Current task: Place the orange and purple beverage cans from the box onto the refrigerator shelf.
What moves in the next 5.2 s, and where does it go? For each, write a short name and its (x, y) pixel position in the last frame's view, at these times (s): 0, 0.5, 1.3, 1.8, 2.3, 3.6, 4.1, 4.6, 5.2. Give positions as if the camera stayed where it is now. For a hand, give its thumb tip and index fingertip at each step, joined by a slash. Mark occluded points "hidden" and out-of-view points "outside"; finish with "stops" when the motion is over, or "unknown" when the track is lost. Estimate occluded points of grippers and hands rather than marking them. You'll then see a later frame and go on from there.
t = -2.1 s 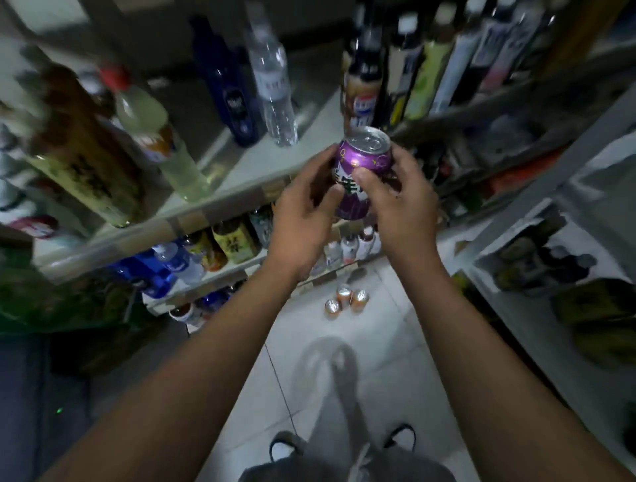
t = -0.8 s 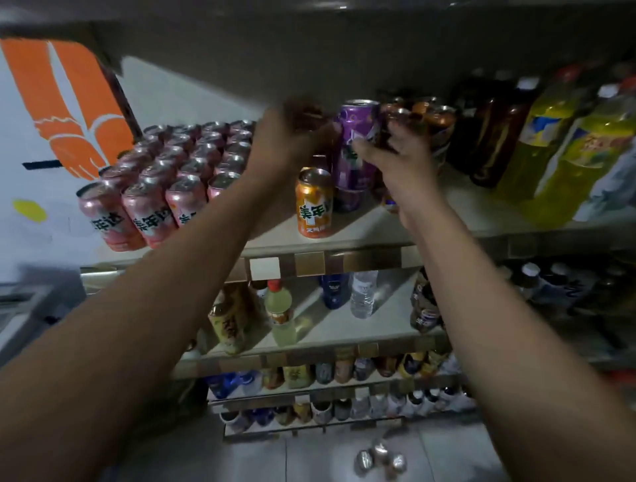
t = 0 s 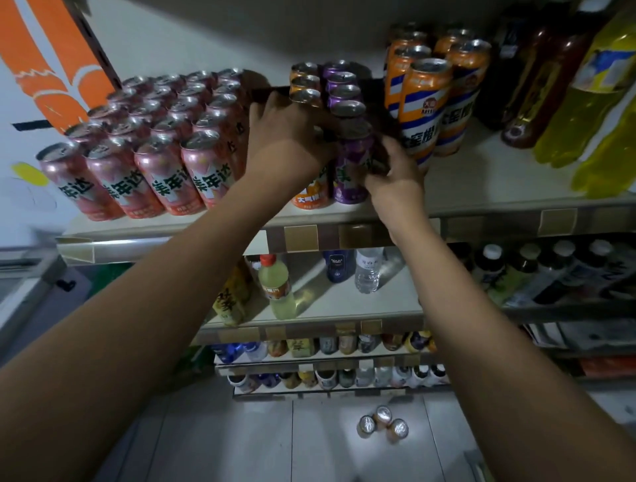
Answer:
short orange soda can: (367, 427) (367, 427) (367, 427) (367, 427) (363, 433) (290, 251) (239, 81) (261, 59) (270, 91)
left hand: (336, 137)/(340, 127) (345, 203)/(352, 180) (361, 451)/(365, 434) (366, 434)/(363, 414) (368, 437)/(364, 423) (262, 236)/(273, 218) (215, 66)/(213, 48) (240, 51)/(243, 41) (251, 68)/(253, 66)
right hand: (351, 166)/(374, 134) (394, 217)/(417, 178) (394, 461)/(407, 442) (378, 447)/(386, 435) (368, 444)/(374, 431) (294, 269)/(316, 241) (225, 56)/(255, 50) (252, 47)/(264, 25) (281, 80)/(279, 62)

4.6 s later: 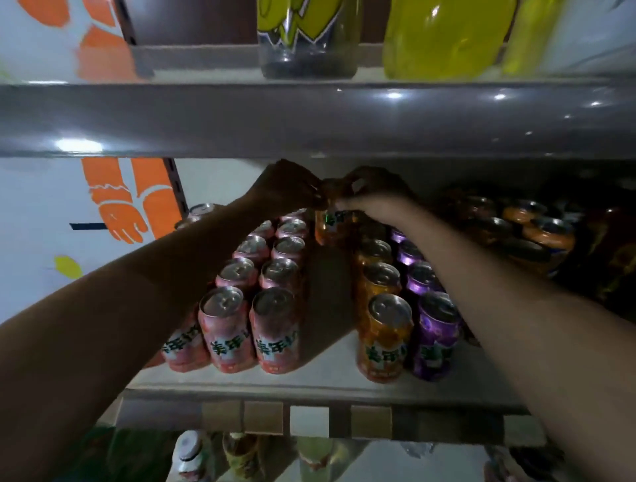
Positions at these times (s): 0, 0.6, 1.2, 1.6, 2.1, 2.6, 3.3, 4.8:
short orange soda can: (335, 213) (331, 229) (325, 228) stops
left hand: (317, 206)/(319, 196) (317, 210)/(317, 207) (298, 211)/(299, 188) (326, 287)/(344, 271) outside/(475, 464) outside outside outside
right hand: (332, 207)/(342, 185) (344, 222)/(342, 205) (345, 207)/(351, 190) (375, 281)/(388, 232) outside outside outside outside

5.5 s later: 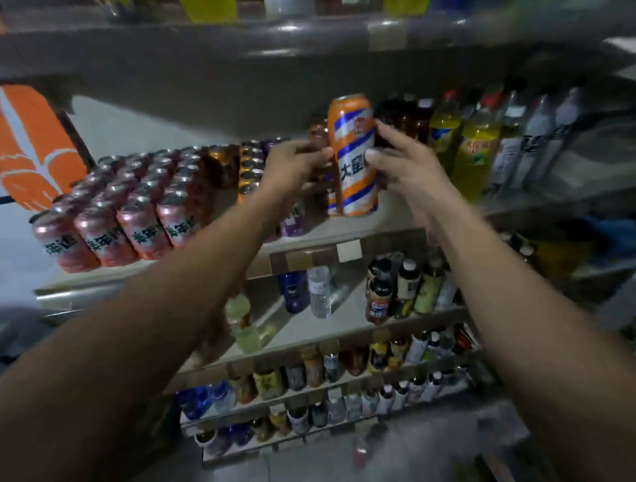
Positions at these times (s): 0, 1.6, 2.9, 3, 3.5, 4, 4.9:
tall orange can with blue stripes: (353, 156) (379, 167) hidden hidden hidden hidden (369, 146)
tall orange can with blue stripes: (361, 456) (361, 456) (361, 456) (361, 456) (362, 454) (378, 447) (363, 204)
left hand: (329, 157)/(331, 154) (363, 182)/(367, 174) (343, 471)/(343, 458) (341, 464)/(341, 450) (354, 452)/(356, 438) (371, 439)/(371, 426) (341, 159)/(340, 160)
right hand: (366, 161)/(374, 130) (383, 178)/(388, 154) outside/(372, 470) (366, 478)/(373, 462) (359, 461)/(369, 446) (378, 448)/(390, 440) (384, 210)/(399, 157)

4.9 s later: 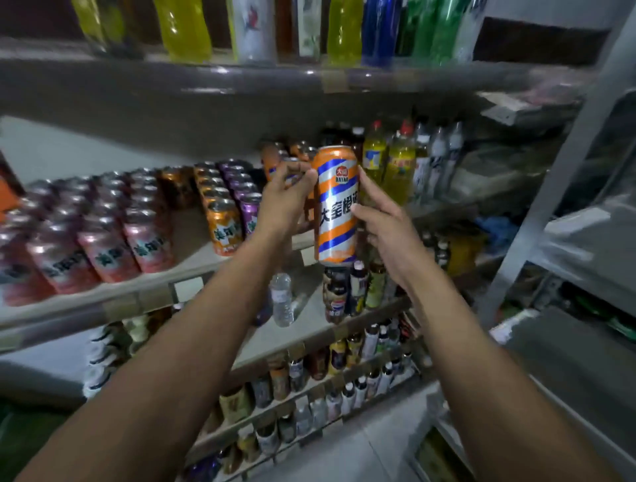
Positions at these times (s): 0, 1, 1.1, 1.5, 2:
tall orange can with blue stripes: (336, 206) (318, 190) (313, 195) (306, 201) (305, 201)
left hand: (316, 172)/(315, 173) (307, 188)/(297, 174) (300, 195)/(293, 181) (295, 203)/(289, 191) (303, 214)/(295, 189)
right hand: (351, 209)/(357, 170) (329, 202)/(337, 171) (324, 206)/(329, 176) (315, 209)/(320, 179) (310, 212)/(317, 183)

